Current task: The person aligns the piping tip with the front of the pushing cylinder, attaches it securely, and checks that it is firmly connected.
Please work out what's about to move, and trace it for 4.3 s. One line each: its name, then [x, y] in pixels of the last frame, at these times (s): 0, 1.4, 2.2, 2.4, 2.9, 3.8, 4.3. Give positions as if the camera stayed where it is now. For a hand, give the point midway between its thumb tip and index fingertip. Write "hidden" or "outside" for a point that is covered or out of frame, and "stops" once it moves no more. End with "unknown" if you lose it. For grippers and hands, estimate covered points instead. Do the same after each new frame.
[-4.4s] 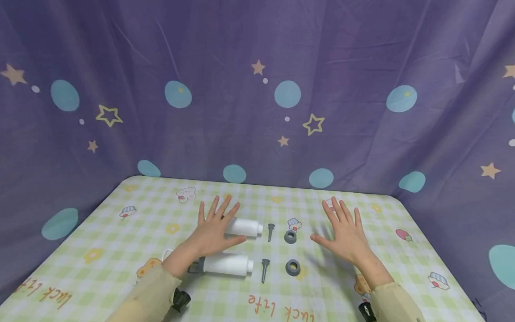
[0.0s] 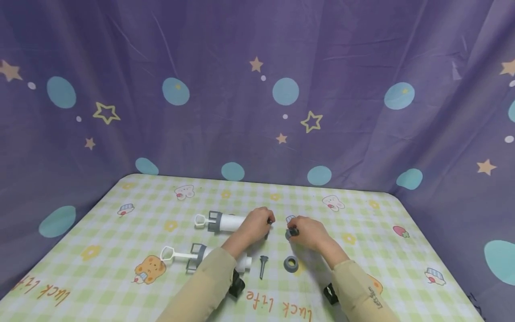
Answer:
slender gray piping tip: [268, 227] [270, 224] [272, 216] [273, 216] [276, 216] [282, 216] [282, 216]
gray coupler ring: [291, 233] [291, 225] [287, 222] [286, 221] [284, 220] [282, 217] [281, 217]
left hand: [266, 223] [266, 218] [268, 214] [270, 214] [273, 216] [277, 218] [277, 218]
right hand: [283, 234] [283, 226] [280, 223] [280, 222] [278, 219] stops

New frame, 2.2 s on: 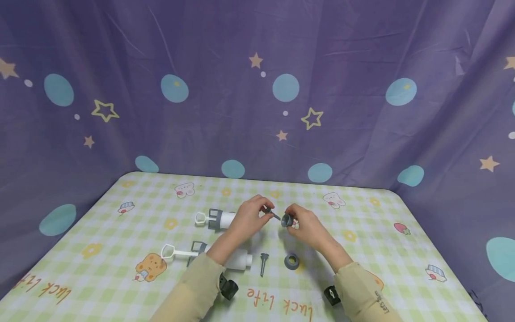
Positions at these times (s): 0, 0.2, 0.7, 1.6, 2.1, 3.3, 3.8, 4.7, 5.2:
slender gray piping tip: [273, 214] [273, 214] [277, 214] [282, 214] [282, 214] [283, 217] [281, 220] [281, 223] [280, 225]
gray coupler ring: [287, 220] [287, 219] [285, 218] [283, 215] [281, 215] [280, 217] [277, 219] [276, 222] [275, 224]
left hand: [268, 212] [270, 212] [274, 214] [277, 216] [277, 216] [266, 214] [253, 217] [245, 220] [246, 221]
right hand: [281, 221] [280, 220] [278, 217] [275, 217] [274, 216] [273, 217] [270, 219] [269, 223] [268, 224]

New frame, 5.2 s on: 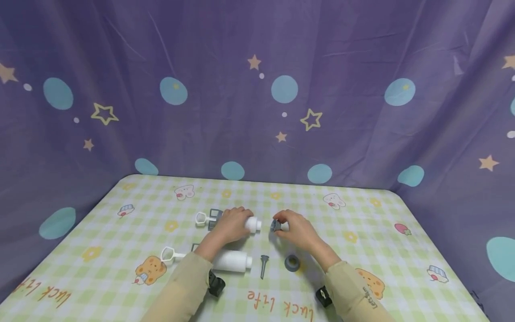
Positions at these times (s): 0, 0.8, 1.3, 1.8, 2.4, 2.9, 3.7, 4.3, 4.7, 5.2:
white piping cylinder with gray plunger grip: [234, 222] [236, 218] [239, 214] [241, 213] [242, 215] stops
left hand: [246, 223] [250, 219] [253, 215] [256, 214] [258, 218] stops

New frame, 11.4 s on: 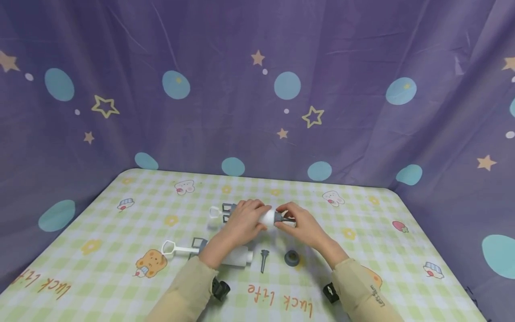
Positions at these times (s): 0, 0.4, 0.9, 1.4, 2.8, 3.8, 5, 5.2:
right hand: [269, 217] [271, 219] [271, 218] [271, 214] [268, 215] [271, 213] [283, 237] [283, 245]

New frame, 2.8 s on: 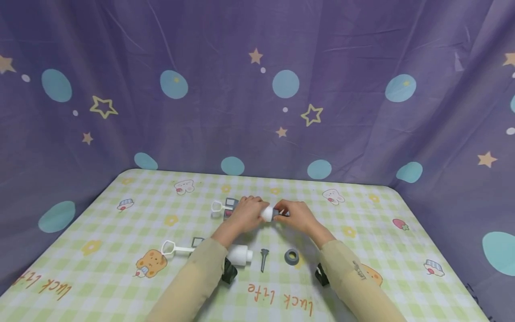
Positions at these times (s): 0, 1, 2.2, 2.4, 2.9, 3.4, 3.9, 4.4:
left hand: [262, 213] [261, 210] [264, 242] [264, 246] [264, 252] [263, 253] [263, 251] [264, 243]
right hand: [268, 214] [270, 212] [282, 236] [282, 244] [283, 255] [284, 257] [281, 254] [282, 248]

